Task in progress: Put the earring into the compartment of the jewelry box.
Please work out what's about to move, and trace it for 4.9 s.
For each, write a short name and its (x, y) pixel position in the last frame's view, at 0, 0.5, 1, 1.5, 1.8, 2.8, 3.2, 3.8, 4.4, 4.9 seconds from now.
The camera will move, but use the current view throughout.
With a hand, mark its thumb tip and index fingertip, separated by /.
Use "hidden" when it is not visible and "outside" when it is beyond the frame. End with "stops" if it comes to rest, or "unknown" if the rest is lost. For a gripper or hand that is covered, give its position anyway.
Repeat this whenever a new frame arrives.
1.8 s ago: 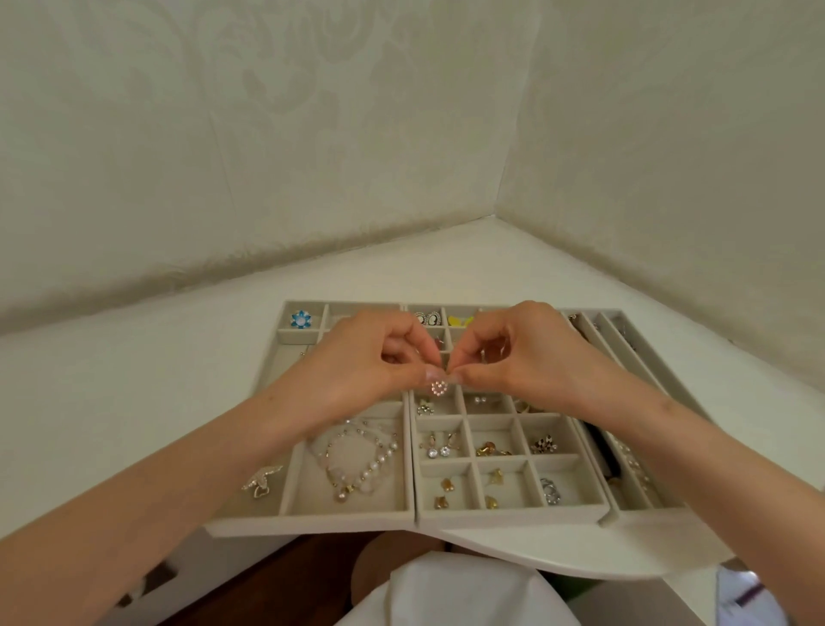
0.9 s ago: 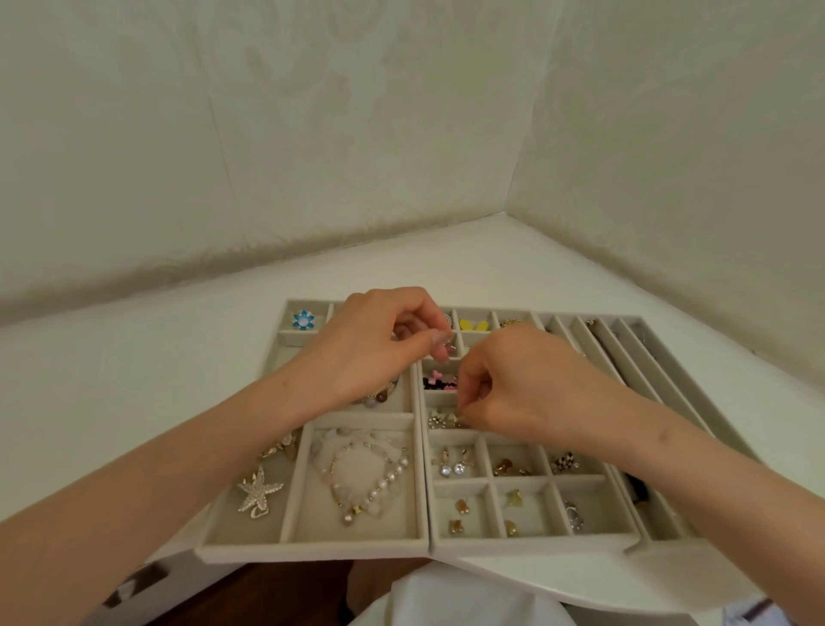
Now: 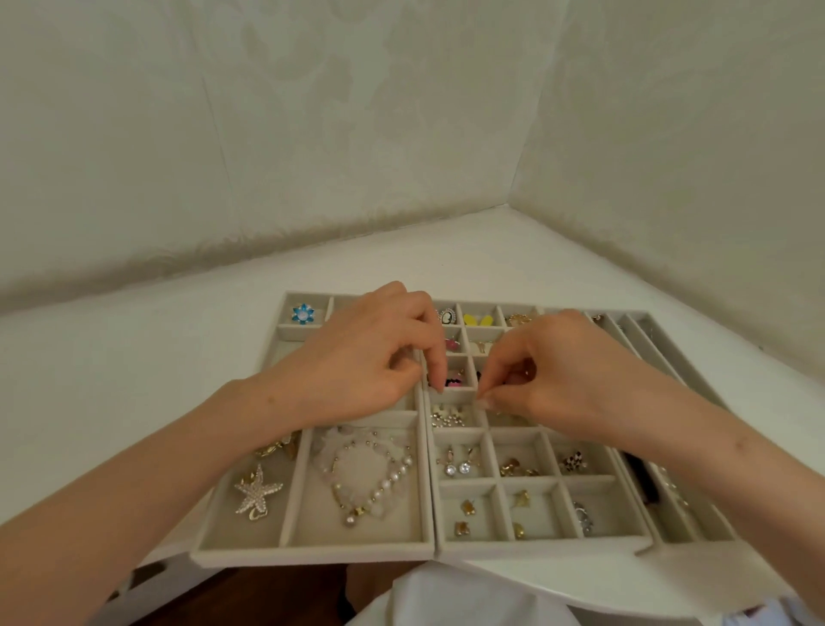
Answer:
gold dangling earring: (511, 467) (511, 467) (511, 467) hidden hidden (525, 400) (518, 407) (508, 416) hidden hidden
gold dangling earring: (528, 471) (528, 471) (528, 471) (528, 471) (528, 471) (528, 471) (533, 466) (548, 443) (586, 434) (587, 436)
left hand: (410, 361)/(450, 388) (431, 411)/(458, 449) (469, 409)/(500, 426) (483, 372)/(510, 384) (494, 385)/(515, 396) (519, 398)/(530, 392) (511, 412)/(524, 389) (514, 430)/(528, 419) (529, 441)/(546, 463) (503, 420)/(536, 461)
right hand: (479, 391)/(470, 403) (502, 443)/(473, 453) (534, 469)/(508, 464) (503, 432)/(476, 441) (545, 482)/(544, 483) (532, 416)/(551, 420) (522, 445)/(515, 449) (539, 422)/(545, 434) (581, 416)/(590, 427) (578, 420)/(585, 433)

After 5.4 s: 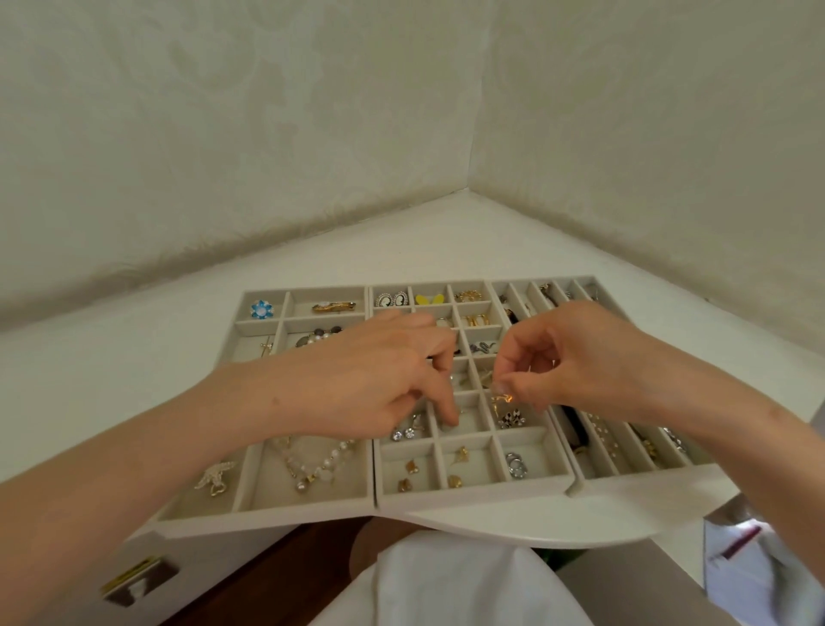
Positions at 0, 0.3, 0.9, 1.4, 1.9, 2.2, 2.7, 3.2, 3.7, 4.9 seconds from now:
gold dangling earring: (503, 400) (495, 400) (481, 381) (469, 365) (472, 393) (476, 410) (465, 418) stops
left hand: (426, 391)/(473, 421) (437, 396)/(467, 416) (465, 367)/(478, 357) (468, 395)/(468, 346) (478, 411)/(478, 368) (484, 419)/(484, 381) (456, 389)/(471, 369) (413, 390)/(455, 407) (430, 394)/(483, 413) (446, 383)/(485, 393)
right hand: (487, 387)/(493, 393) (485, 388)/(487, 394) (467, 377)/(465, 376) (464, 382)/(466, 354) (470, 400)/(474, 387) (475, 410)/(479, 404) (471, 403)/(463, 408) (468, 384)/(449, 391) (491, 389)/(450, 413) (509, 396)/(520, 393)

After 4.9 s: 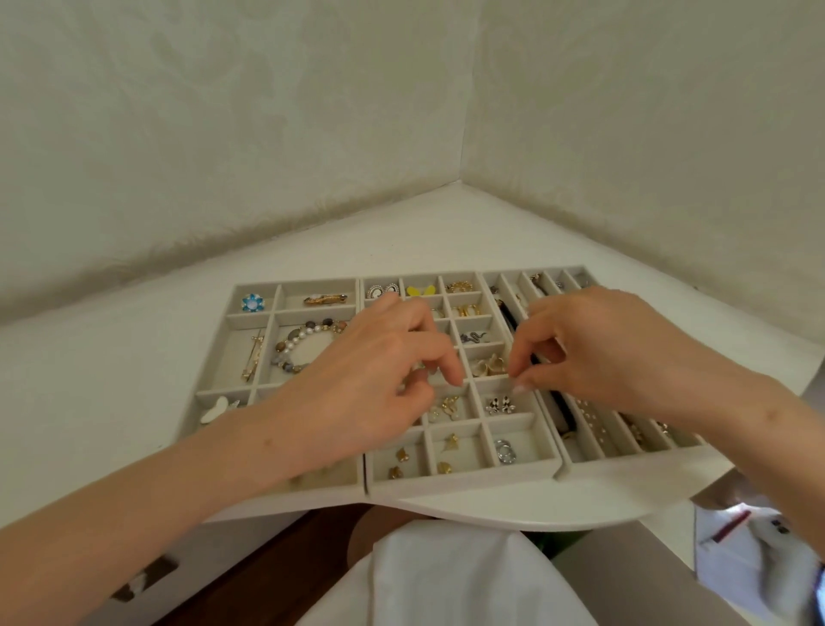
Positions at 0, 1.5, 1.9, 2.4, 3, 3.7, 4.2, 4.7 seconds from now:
silver hoop earring: (503, 447) hidden hidden (526, 446) hidden hidden (526, 446) (526, 446)
yellow-gold stud earring: (443, 467) (443, 467) (443, 467) (443, 467) (443, 467) (447, 462) (451, 465) (460, 447)
yellow-gold stud earring: (451, 441) hidden hidden hidden hidden (472, 442) stops
left hand: (435, 371)/(474, 380) (435, 402)/(499, 435) (444, 399)/(501, 433) (456, 394)/(508, 426) (435, 389)/(443, 388) (472, 461)/(459, 447) (472, 455)/(455, 450) (482, 436)/(469, 441)
right hand: (498, 383)/(509, 381) (551, 440)/(506, 472) (543, 424)/(494, 449) (555, 410)/(502, 434) (471, 455)/(457, 464) (459, 435)/(452, 430) (477, 417)/(483, 418) (482, 418)/(484, 415)

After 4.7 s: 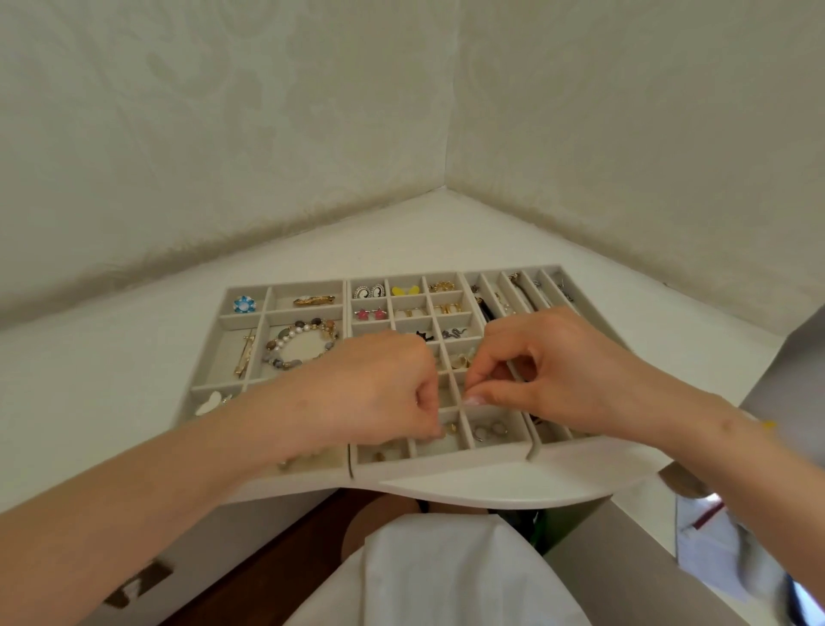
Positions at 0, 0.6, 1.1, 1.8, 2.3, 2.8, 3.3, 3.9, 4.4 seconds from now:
yellow-gold stud earring: (440, 432) (447, 348) (435, 441) (430, 431) (432, 433) hidden hidden hidden (445, 440)
left hand: (460, 422)/(447, 427) (453, 365)/(451, 368) (421, 313)/(423, 329) (415, 335)/(416, 345) (412, 404)/(453, 424) (404, 404)/(440, 430) (435, 423)/(442, 432) (457, 402)/(448, 395) (454, 409)/(446, 406)
right hand: (458, 404)/(460, 401) (440, 366)/(442, 353) (420, 443)/(427, 435) (438, 411)/(438, 407) (451, 408)/(425, 420) (435, 415)/(418, 421) (431, 413)/(424, 419) (433, 420)/(432, 415) (463, 400)/(474, 403)

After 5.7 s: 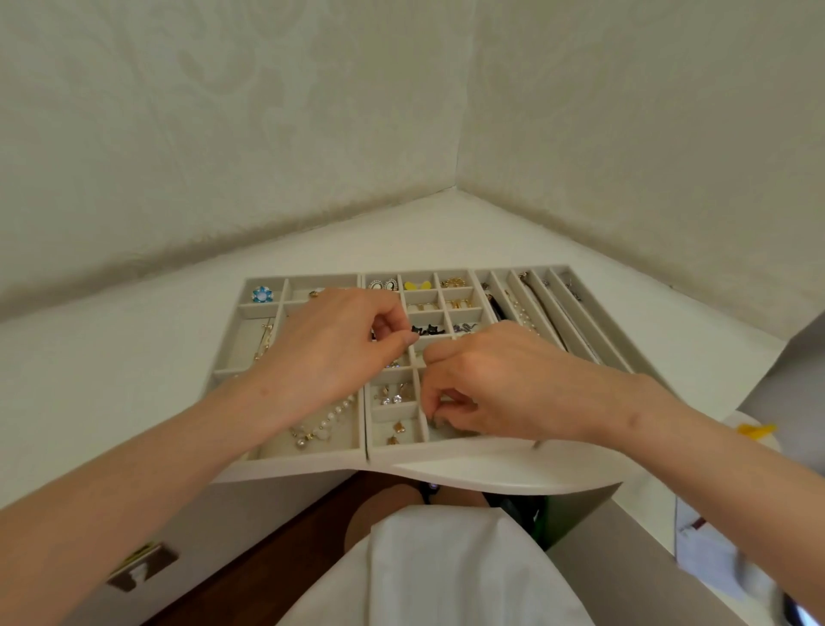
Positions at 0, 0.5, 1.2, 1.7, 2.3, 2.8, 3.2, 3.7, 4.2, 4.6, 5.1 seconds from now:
amber square stud earring: (398, 427) (398, 427) (382, 391) (370, 367) (397, 376) (403, 367) (409, 371) (402, 395) (395, 417) (389, 434) (389, 434)
amber square stud earring: (392, 440) (392, 440) (392, 440) (391, 435) (429, 370) (431, 364) (431, 356) (430, 354) (433, 352) (434, 366) (415, 369)
left hand: (419, 330)/(414, 342) (415, 346)/(407, 352) (414, 420)/(416, 418) (373, 368)/(373, 363) (403, 386)/(403, 374) (392, 374)/(420, 369) (400, 381)/(415, 371) (417, 426)/(421, 431) (392, 428)/(397, 438) (399, 366)/(398, 360) (418, 368)/(421, 365)
right hand: (446, 414)/(434, 426) (436, 415)/(427, 422) (429, 403)/(424, 400) (389, 432)/(385, 433) (434, 375)/(440, 371) (435, 374)/(435, 365) (436, 371)/(426, 354) (439, 376)/(428, 352) (444, 358)/(438, 351) (439, 376)/(428, 363) (422, 379)/(417, 356)

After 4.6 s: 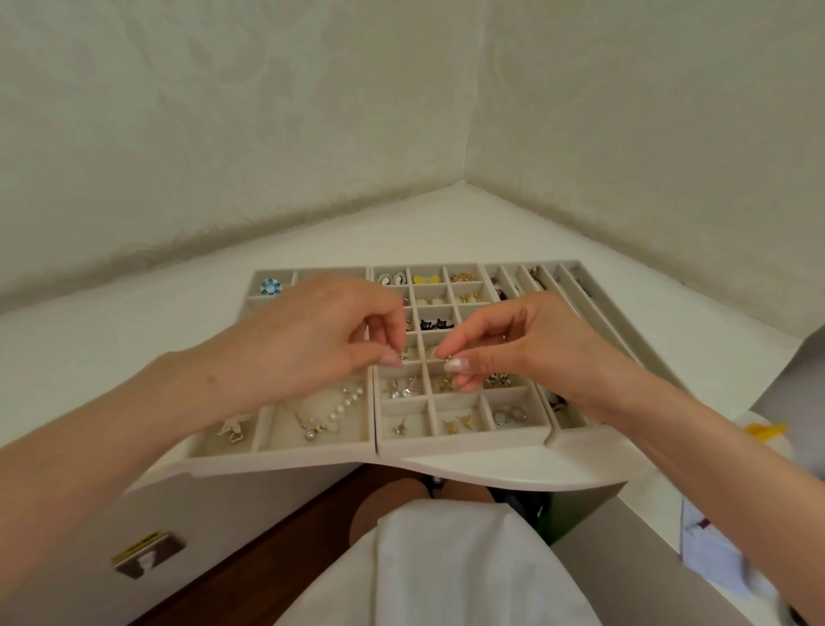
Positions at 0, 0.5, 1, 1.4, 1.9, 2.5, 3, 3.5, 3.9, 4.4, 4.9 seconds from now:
amber square stud earring: (445, 360) (426, 363) (426, 353) (417, 361) (411, 378) (405, 397) (408, 407) (411, 416) (413, 424) (413, 424) hidden
left hand: (409, 360)/(409, 353) (429, 362)/(432, 359) (422, 349)/(425, 356) (415, 361)/(417, 367) (415, 375)/(414, 389) (419, 409)/(404, 398) (423, 403)/(417, 402) (400, 357)/(386, 361) (390, 350)/(381, 356) (354, 348)/(349, 354) (267, 389)/(311, 419)
right hand: (450, 370)/(439, 357) (432, 373)/(428, 350) (432, 365)/(426, 351) (419, 370)/(417, 356) (420, 379)/(418, 380) (430, 386)/(442, 381) (434, 399)/(444, 393) (398, 420)/(412, 420) (409, 397)/(408, 405) (391, 382)/(390, 387) (395, 384)/(332, 416)

